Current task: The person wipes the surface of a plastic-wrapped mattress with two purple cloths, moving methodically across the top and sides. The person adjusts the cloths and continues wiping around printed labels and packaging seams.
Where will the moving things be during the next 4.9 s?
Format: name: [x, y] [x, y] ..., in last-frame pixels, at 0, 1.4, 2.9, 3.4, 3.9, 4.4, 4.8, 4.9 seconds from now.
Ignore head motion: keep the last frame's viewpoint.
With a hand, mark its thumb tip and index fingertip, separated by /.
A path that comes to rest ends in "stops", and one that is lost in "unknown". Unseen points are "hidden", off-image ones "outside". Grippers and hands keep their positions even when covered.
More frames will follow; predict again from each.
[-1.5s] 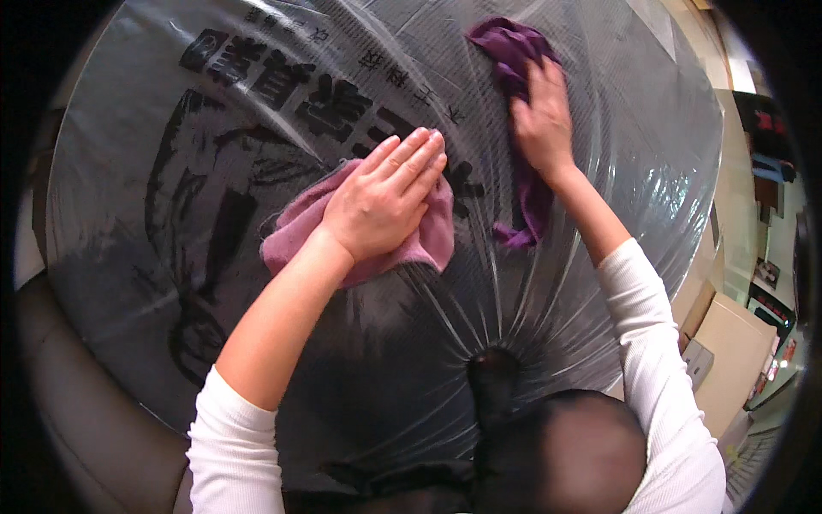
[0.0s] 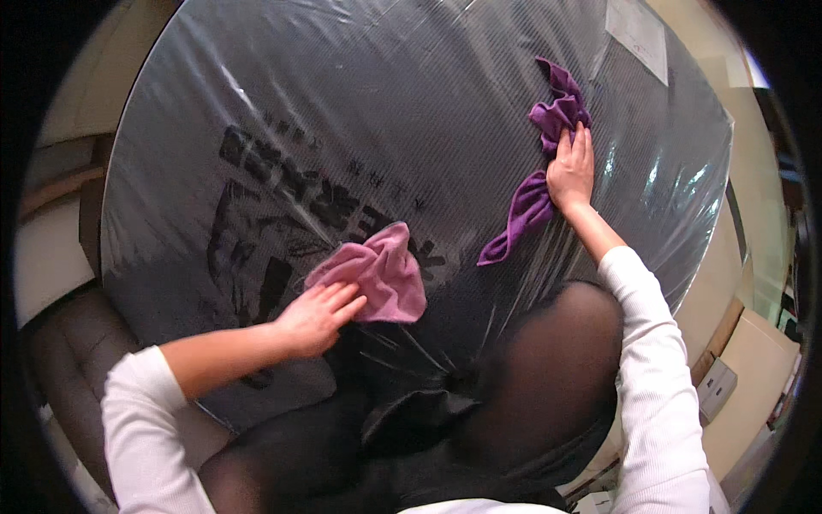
pink cloth: [375, 275] [375, 274] [379, 245] [372, 248] [373, 250] [392, 272] [369, 242] [363, 223]
dark purple cloth: [546, 161] [563, 160] [437, 90] [560, 120] [459, 46] [356, 153] [479, 54] [493, 55]
left hand: [338, 333]/[367, 302] [385, 296]/[404, 275] [384, 243]/[401, 214] [382, 251]/[396, 224] [384, 253]/[398, 226] [404, 298]/[427, 280] [392, 241]/[406, 214] [383, 213]/[395, 187]
right hand: [562, 155]/[567, 126] [558, 121]/[577, 116] [397, 102]/[400, 77] [567, 149]/[572, 128] [414, 51]/[424, 38] [355, 176]/[340, 163] [485, 85]/[488, 61] [506, 85]/[510, 62]

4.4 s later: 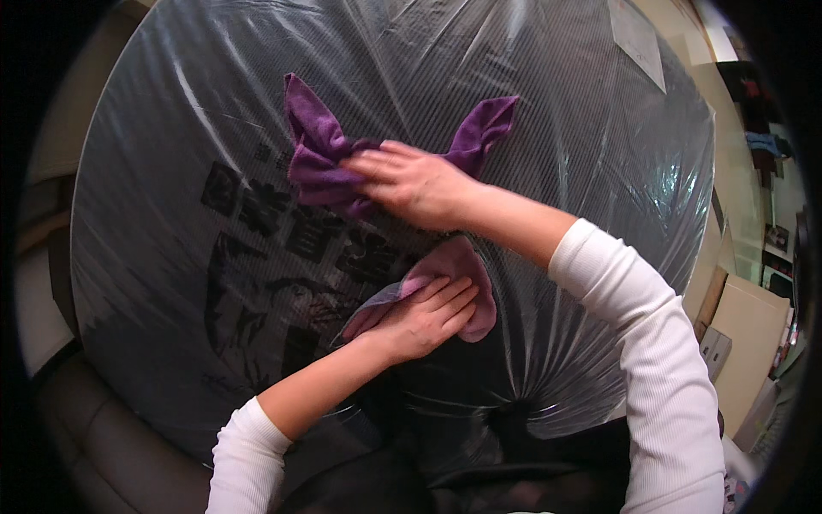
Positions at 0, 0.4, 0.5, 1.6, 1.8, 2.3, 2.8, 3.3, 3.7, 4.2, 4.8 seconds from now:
pink cloth: [430, 293] [409, 265] [402, 245] [437, 149] [428, 128] [438, 125] [421, 132] [490, 198] [537, 199] [549, 194] [587, 165]
dark purple cloth: [379, 164] [498, 58] [511, 59] [526, 68] [529, 70] [535, 78] [501, 85] [485, 92] [494, 69] [507, 82] [511, 77]
left hand: [446, 319]/[469, 298] [435, 262]/[449, 232] [424, 232]/[435, 203] [446, 143]/[465, 130] [429, 107]/[449, 92] [443, 110]/[456, 97] [421, 121]/[445, 105] [530, 217]/[545, 196] [573, 230]/[596, 208] [514, 228]/[545, 190] [528, 107]/[522, 56]
right hand: [384, 192]/[366, 177] [510, 91]/[511, 66] [528, 92]/[531, 68] unknown

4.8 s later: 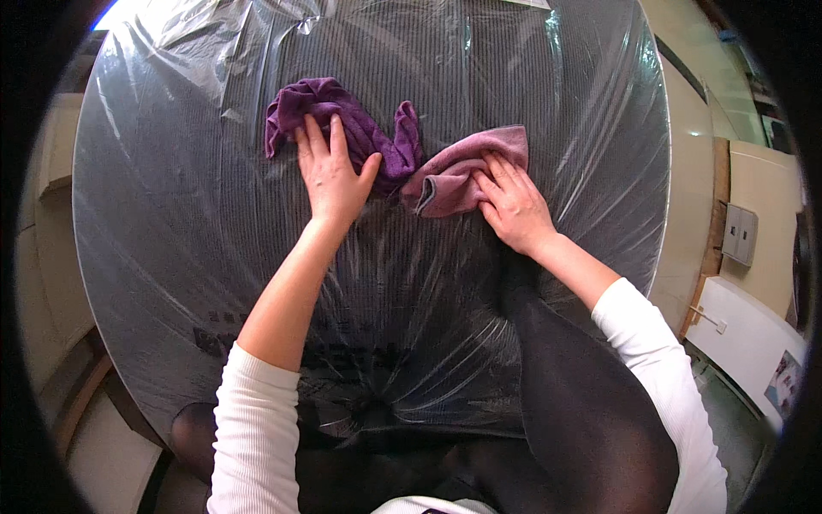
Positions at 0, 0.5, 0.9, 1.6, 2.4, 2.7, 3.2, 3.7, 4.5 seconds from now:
pink cloth: [469, 171] [478, 171] [430, 222] [480, 168] [477, 112] [457, 183] [451, 133] [426, 252] [410, 230]
dark purple cloth: [344, 131] [413, 99] [402, 107] [447, 94] [310, 92] [448, 72] [262, 134] [336, 151] [281, 260]
left hand: [374, 153]/[335, 110] [449, 142]/[472, 120] [424, 133]/[425, 124] [473, 138]/[486, 120] [366, 97]/[356, 72] [488, 119]/[487, 91] [247, 184]/[236, 157] [375, 212]/[387, 167] [302, 305]/[305, 266]
right hand: [481, 205]/[477, 171] [465, 229]/[455, 200] [458, 254]/[435, 236] [490, 200]/[480, 168] [489, 159]/[482, 125] [451, 208]/[429, 177] [475, 169]/[466, 140] [445, 289]/[421, 285] [430, 269]/[406, 267]

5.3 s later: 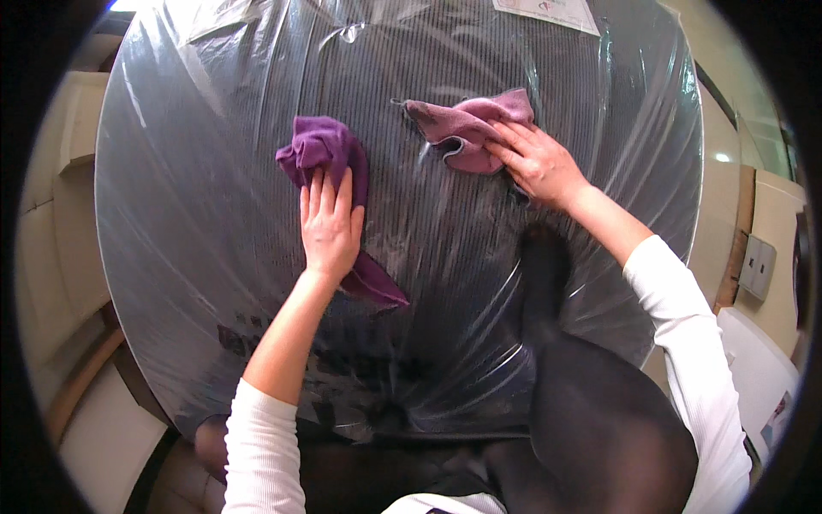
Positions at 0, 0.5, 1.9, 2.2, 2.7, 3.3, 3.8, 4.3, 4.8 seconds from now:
pink cloth: [473, 128] [439, 227] [506, 108] [501, 111] [500, 59] [516, 3] [521, 13] [524, 6] [526, 5]
dark purple cloth: [334, 199] [376, 97] [438, 39] [496, 29] [409, 25] [406, 1] [405, 7] [408, 4] outside
left hand: [358, 202]/[347, 163] [418, 109]/[417, 69] [482, 53]/[481, 24] [498, 54]/[513, 33] [414, 17]/outside [385, 15]/outside [394, 25]/[401, 1] [395, 29]/[411, 3] [438, 6]/outside
right hand: [508, 164]/[488, 145] [488, 244]/[468, 247] [522, 150]/[510, 139] [526, 151]/[512, 138] [526, 76]/[516, 64] [547, 11]/outside [543, 23]/[532, 9] [540, 19]/outside [534, 23]/outside

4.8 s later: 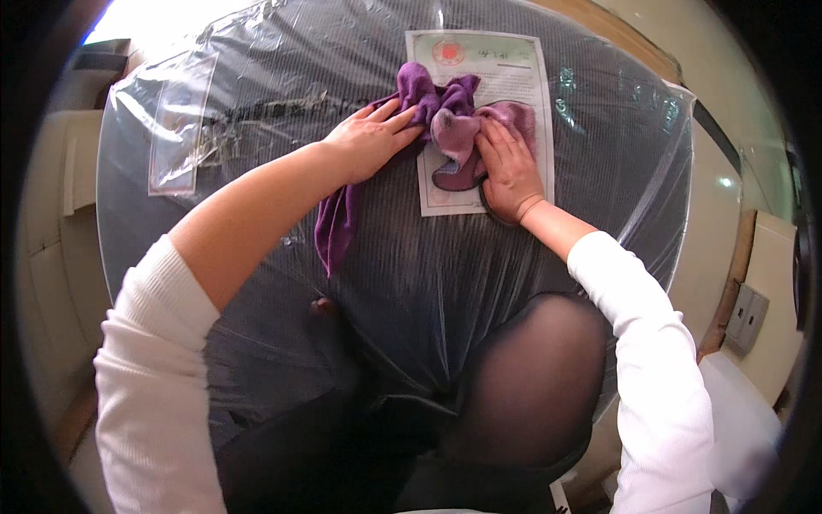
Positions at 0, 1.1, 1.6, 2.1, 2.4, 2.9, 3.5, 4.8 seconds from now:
pink cloth: [482, 145] [485, 169] [484, 167] [489, 168] [492, 164] [482, 48] [424, 42] [383, 52]
dark purple cloth: [385, 135] [414, 101] [406, 47] [386, 93] [347, 80] [308, 132] [306, 137] [312, 93]
left hand: [376, 162]/[413, 121] [421, 104]/[426, 68] [395, 47]/[394, 15] [402, 143]/[417, 91] [350, 86]/[334, 46] [312, 182]/[291, 137] [313, 181]/[290, 137] [314, 70]/[285, 45]
right hand: [489, 169]/[475, 132] [495, 196]/[477, 157] [496, 191]/[477, 156] [500, 191]/[479, 153] [506, 188]/[483, 148] [471, 60]/[478, 30] [420, 51]/[411, 24] [387, 61]/[376, 39]

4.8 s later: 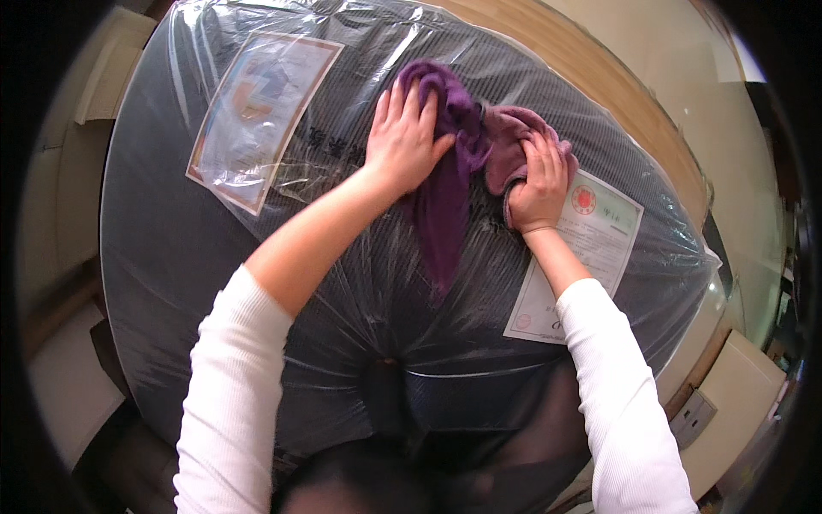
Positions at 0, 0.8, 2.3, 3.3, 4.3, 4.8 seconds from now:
pink cloth: [527, 157] [519, 147] [523, 144] [361, 221] [364, 162] [431, 94]
dark purple cloth: [439, 161] [340, 264] [333, 169] [280, 174] [281, 173] [292, 174]
left hand: [452, 135]/[432, 85] [357, 332]/[339, 285] [357, 144]/[329, 99] [277, 184]/[254, 146] [289, 188]/[264, 147] [297, 188]/[271, 146]
right hand: [526, 168]/[526, 139] [524, 175]/[524, 138] [530, 172]/[529, 136] [373, 248]/[359, 225] [386, 171]/[369, 153] [445, 122]/[431, 79]

